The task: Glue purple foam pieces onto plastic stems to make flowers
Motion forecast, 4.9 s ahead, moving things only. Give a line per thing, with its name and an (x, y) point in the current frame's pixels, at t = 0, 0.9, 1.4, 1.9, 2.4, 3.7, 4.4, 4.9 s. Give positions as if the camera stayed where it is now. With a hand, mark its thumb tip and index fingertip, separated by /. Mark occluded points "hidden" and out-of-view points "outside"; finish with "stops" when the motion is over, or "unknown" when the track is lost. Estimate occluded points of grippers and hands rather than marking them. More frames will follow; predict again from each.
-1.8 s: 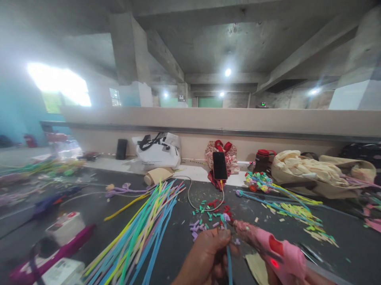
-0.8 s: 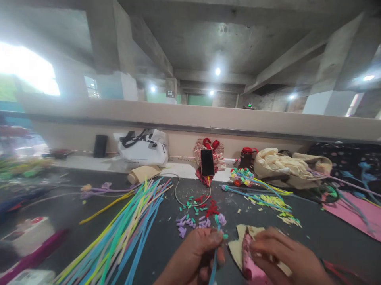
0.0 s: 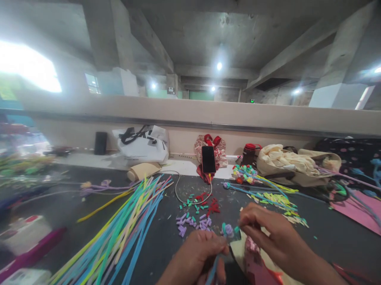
blue stem with purple flower: (218, 256) (216, 273) (216, 275) (216, 277) (216, 270) (203, 242) (184, 238) (186, 233)
left hand: (227, 237)/(228, 255) (229, 262)/(234, 279) (228, 264)/(233, 281) (227, 265)/(230, 284) (229, 254)/(230, 271) (210, 218)/(209, 226) (196, 209)/(194, 216) (197, 209)/(196, 217)
right hand: (245, 228)/(245, 236) (239, 242)/(240, 250) (239, 243)/(239, 255) (240, 243)/(237, 256) (250, 232)/(237, 226) (201, 234)/(204, 248) (209, 206)/(208, 206) (204, 201)/(204, 202)

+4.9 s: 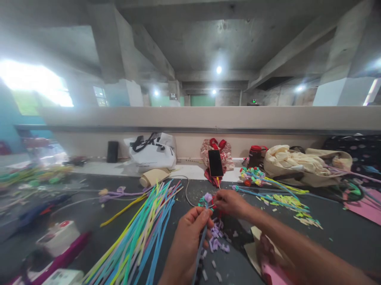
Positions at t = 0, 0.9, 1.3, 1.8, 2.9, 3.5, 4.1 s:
blue stem with purple flower: (203, 234) (231, 245) (233, 245) (234, 247) (248, 270) (246, 270) (237, 262)
small green foam piece: (215, 203) (244, 229) (238, 233) (237, 227) (251, 243) (251, 245) (250, 246)
left hand: (211, 211)/(210, 219) (239, 228)/(235, 237) (240, 231)/(236, 239) (245, 232)/(238, 240) (249, 264)/(252, 269) (255, 260)/(255, 270) (249, 242)/(247, 258)
right hand: (215, 204)/(215, 205) (244, 230)/(245, 230) (239, 234)/(239, 236) (241, 236)/(243, 242) (274, 257)/(251, 237) (265, 258)/(246, 241) (290, 270)/(285, 267)

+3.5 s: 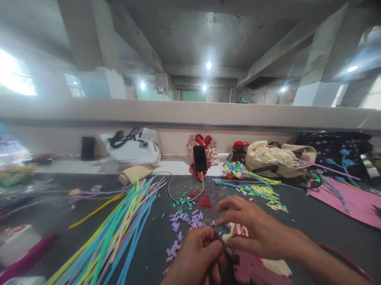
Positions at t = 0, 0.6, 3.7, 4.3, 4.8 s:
pink hot glue gun: (250, 268) (250, 268) hidden hidden (241, 253)
blue stem with purple flower: (217, 255) (208, 248) (212, 238) (209, 235) (213, 244)
small green foam piece: (223, 232) (221, 233) (217, 219) (217, 218) (225, 230)
left hand: (225, 245)/(224, 253) (220, 229)/(218, 244) (218, 220)/(223, 235) (215, 216)/(218, 230) (224, 226)/(226, 255)
right hand: (232, 242)/(217, 229) (254, 250)/(250, 248) unknown

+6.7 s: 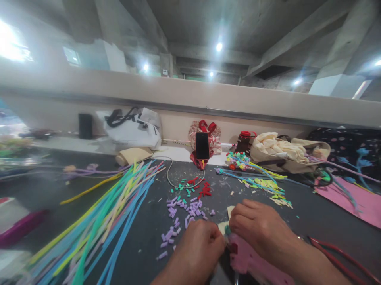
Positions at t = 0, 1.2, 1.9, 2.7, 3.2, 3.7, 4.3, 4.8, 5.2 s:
blue stem with purple flower: (219, 247) (219, 238) (205, 217) (195, 218) (168, 216) (148, 215) (153, 212) (168, 213) (186, 221)
small green foam piece: (227, 230) (226, 215) hidden hidden hidden hidden hidden hidden hidden
small green foam piece: hidden hidden hidden hidden hidden hidden hidden (199, 183) (219, 211)
left hand: (223, 242)/(225, 261) (222, 226)/(220, 240) (209, 202)/(215, 208) (207, 203)/(206, 206) (181, 186)/(185, 190) (167, 178)/(169, 182) (169, 179)/(171, 184) (178, 184)/(182, 188) (203, 198)/(199, 209)
right hand: (235, 223)/(238, 236) (253, 202)/(241, 194) (234, 213)/(226, 215) (193, 226)/(196, 240) (219, 198)/(220, 209) (202, 192)/(201, 198) (182, 180)/(181, 176) (199, 184)/(196, 183) (220, 213)/(219, 215)

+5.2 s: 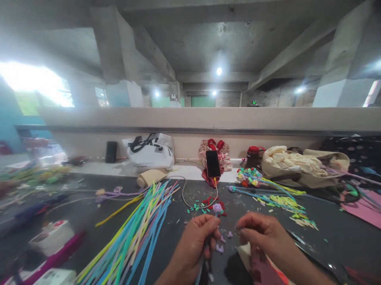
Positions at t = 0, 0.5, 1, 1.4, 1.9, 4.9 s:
blue stem with purple flower: (207, 241) (219, 247) (219, 249) (219, 250) (216, 252) (222, 246)
small green foam piece: (237, 230) (234, 231) (231, 228) (230, 229) (229, 230) (225, 224)
left hand: (220, 217)/(218, 228) (228, 226)/(227, 234) (230, 226)/(230, 237) (230, 227)/(230, 239) (228, 229)/(227, 235) (228, 229)/(239, 231)
right hand: (239, 233)/(237, 235) (235, 231)/(236, 235) (232, 226)/(234, 233) (232, 229)/(233, 238) (247, 221)/(237, 224) unknown

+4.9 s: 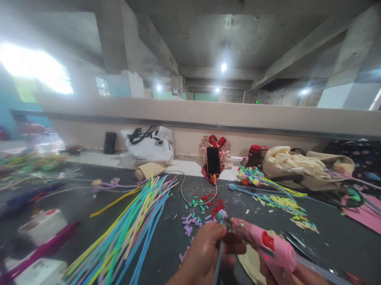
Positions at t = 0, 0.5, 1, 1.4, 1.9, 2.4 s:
blue stem with purple flower: (221, 245) (217, 245) (223, 254) (226, 255) (226, 255) (228, 265)
small green foam piece: (225, 222) (227, 224) (237, 235) (237, 236) (238, 236) (242, 241)
left hand: (228, 228)/(239, 231) (224, 223)/(228, 227) (234, 232)/(239, 259) (238, 235)/(245, 264) (238, 235)/(244, 265) (233, 256)/(236, 275)

